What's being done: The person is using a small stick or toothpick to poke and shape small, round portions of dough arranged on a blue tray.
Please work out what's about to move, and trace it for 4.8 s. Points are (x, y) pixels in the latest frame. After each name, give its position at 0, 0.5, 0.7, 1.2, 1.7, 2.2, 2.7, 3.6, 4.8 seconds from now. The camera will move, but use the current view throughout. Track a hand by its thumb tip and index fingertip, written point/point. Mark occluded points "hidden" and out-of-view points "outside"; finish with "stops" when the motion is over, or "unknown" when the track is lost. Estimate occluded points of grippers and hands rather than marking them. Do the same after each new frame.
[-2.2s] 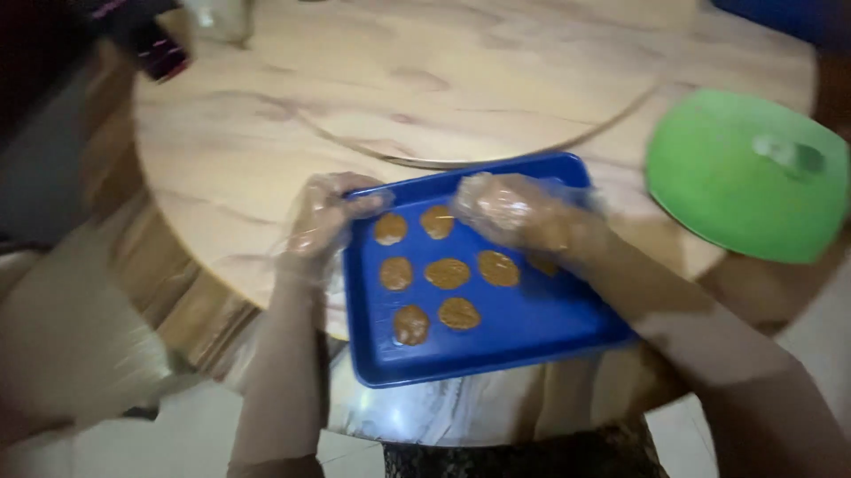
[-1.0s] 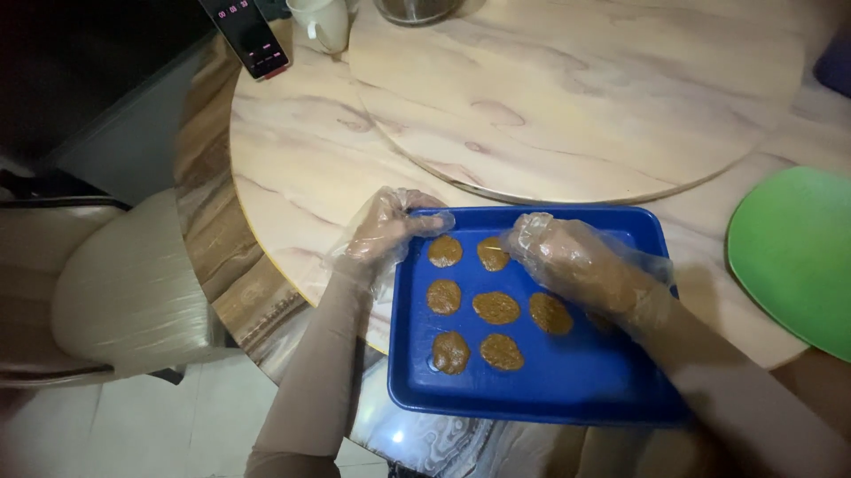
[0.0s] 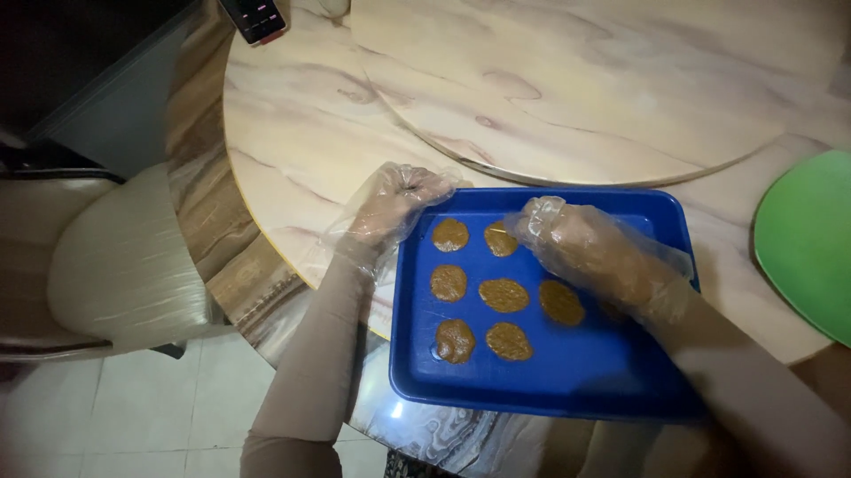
wooden toothpick: (503, 230) (505, 236) (509, 237) (516, 239) (515, 243) (516, 245) (507, 239) (512, 241) (513, 243)
right hand: (524, 236)/(531, 239) (531, 245)/(538, 249) (525, 242)/(532, 247) (535, 243)/(542, 251) (537, 234)/(543, 245) (528, 226)/(534, 241) (519, 236)/(526, 246) (520, 232)/(529, 239) (541, 229)/(552, 235)

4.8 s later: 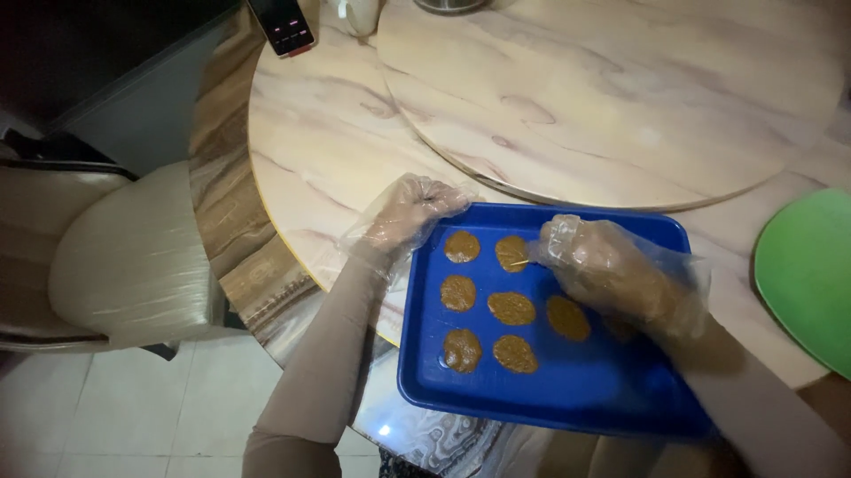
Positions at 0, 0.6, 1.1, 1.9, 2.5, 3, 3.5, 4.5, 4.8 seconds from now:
wooden toothpick: (523, 262) (528, 265) (522, 242) (520, 237) (528, 245) (535, 253) (533, 247) (536, 252) (537, 255)
right hand: (551, 249)/(561, 256) (553, 251)/(562, 261) (533, 246)/(538, 251) (553, 248)/(558, 246) (563, 251)/(567, 244) (587, 260)/(586, 254) (565, 254)/(566, 250) (548, 245)/(555, 244) (561, 239)/(564, 247)

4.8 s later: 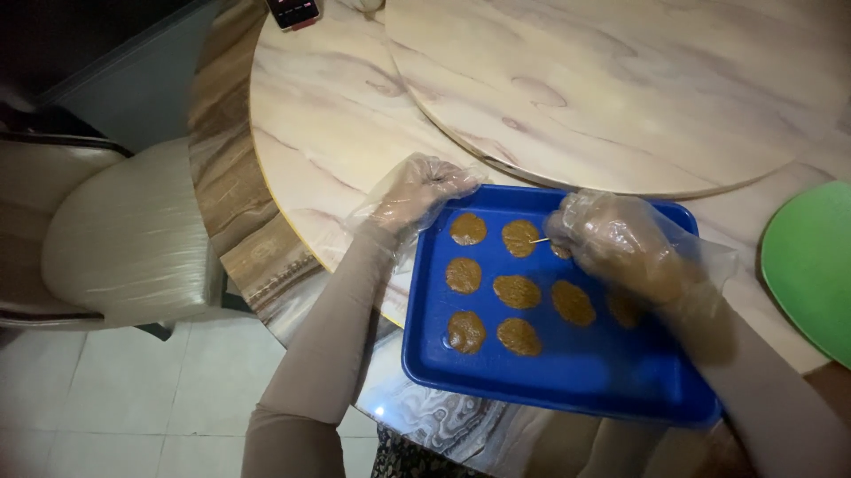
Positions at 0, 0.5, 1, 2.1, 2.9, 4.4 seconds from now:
wooden toothpick: (540, 240) (532, 252) (520, 254) (536, 221) (523, 252) (522, 243)
right hand: (565, 224)/(567, 232) (551, 254)/(556, 250) (522, 253)/(532, 258) (557, 234)/(563, 234) (535, 247)/(541, 243) (566, 250)/(572, 256)

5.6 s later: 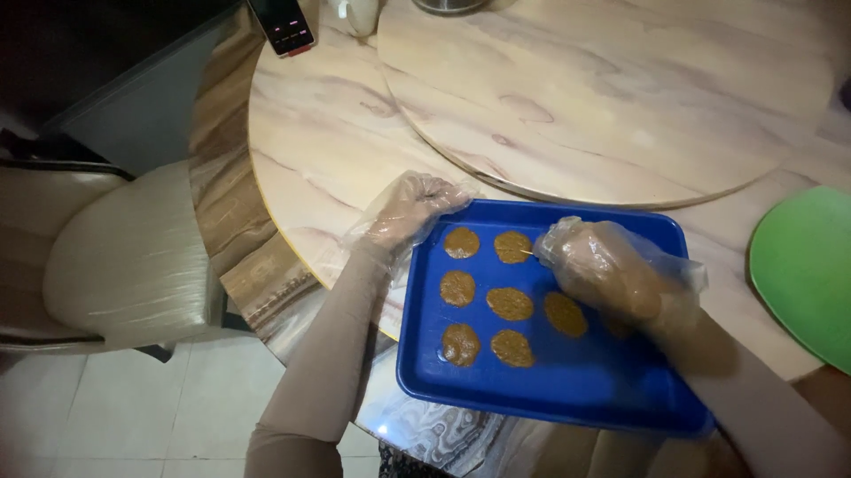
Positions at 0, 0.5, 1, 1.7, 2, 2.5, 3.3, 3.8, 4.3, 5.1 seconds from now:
wooden toothpick: (528, 252) (529, 265) (537, 253) (535, 238) (508, 234) (509, 239) (529, 246) (531, 245) (531, 251) (531, 261)
left hand: (486, 203)/(478, 213) (487, 202)/(479, 215) (485, 207)/(472, 220) (485, 204)/(473, 215) (479, 206)/(472, 216) (474, 206)/(467, 216) (474, 207)/(461, 222) (481, 201)/(468, 217) stops
right hand: (554, 261)/(562, 267) (549, 252)/(559, 260) (547, 241)/(558, 253) (546, 244)/(556, 246) (519, 238)/(531, 244) (528, 240)/(535, 243) (565, 248)/(573, 254) (554, 247)/(559, 244) (550, 252)/(561, 258) (550, 258)/(566, 262)

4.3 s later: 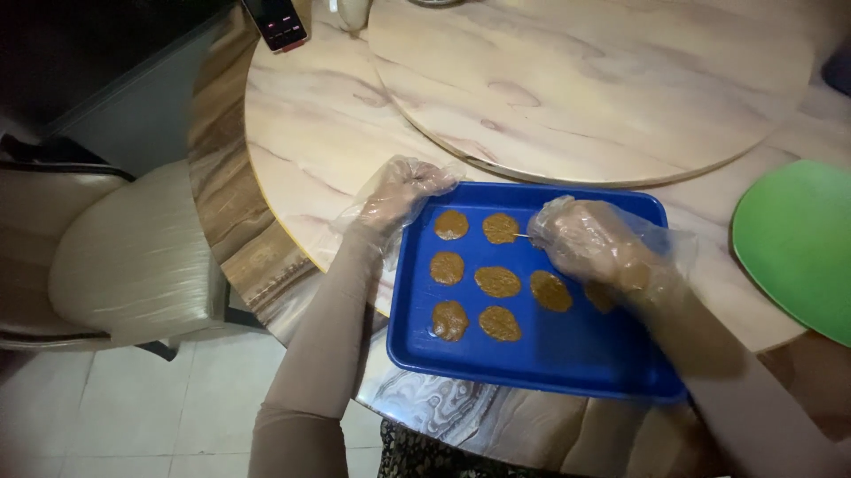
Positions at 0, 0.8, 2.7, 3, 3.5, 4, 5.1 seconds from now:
wooden toothpick: (523, 235) (522, 243) (513, 240) (512, 240) (523, 240) (523, 238) (517, 215)
right hand: (542, 235)/(553, 240) (540, 239)/(556, 243) (527, 243)/(537, 244) (527, 242)/(539, 248) (531, 237)/(537, 247) (532, 234)/(544, 240) (529, 216)/(531, 217)

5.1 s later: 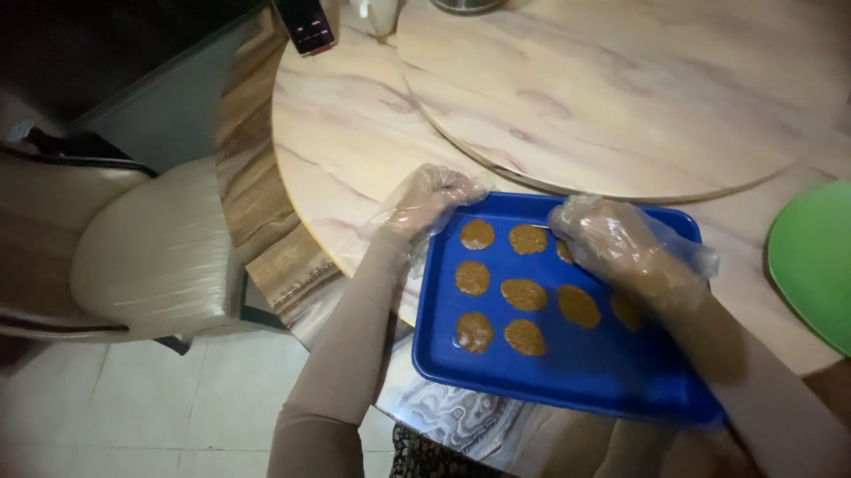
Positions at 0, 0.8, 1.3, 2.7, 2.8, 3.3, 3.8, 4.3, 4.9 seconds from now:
wooden toothpick: (541, 227) (535, 218) (538, 225) (554, 243) (553, 244) (553, 246) (552, 242) (542, 242) (523, 235)
right hand: (554, 229)/(555, 229) (549, 227)/(555, 226) (555, 226)/(564, 232) (560, 237)/(568, 244) (561, 236)/(570, 244) (566, 235)/(573, 245) (564, 233)/(572, 241) (558, 238)/(563, 245) (538, 243)/(545, 237)

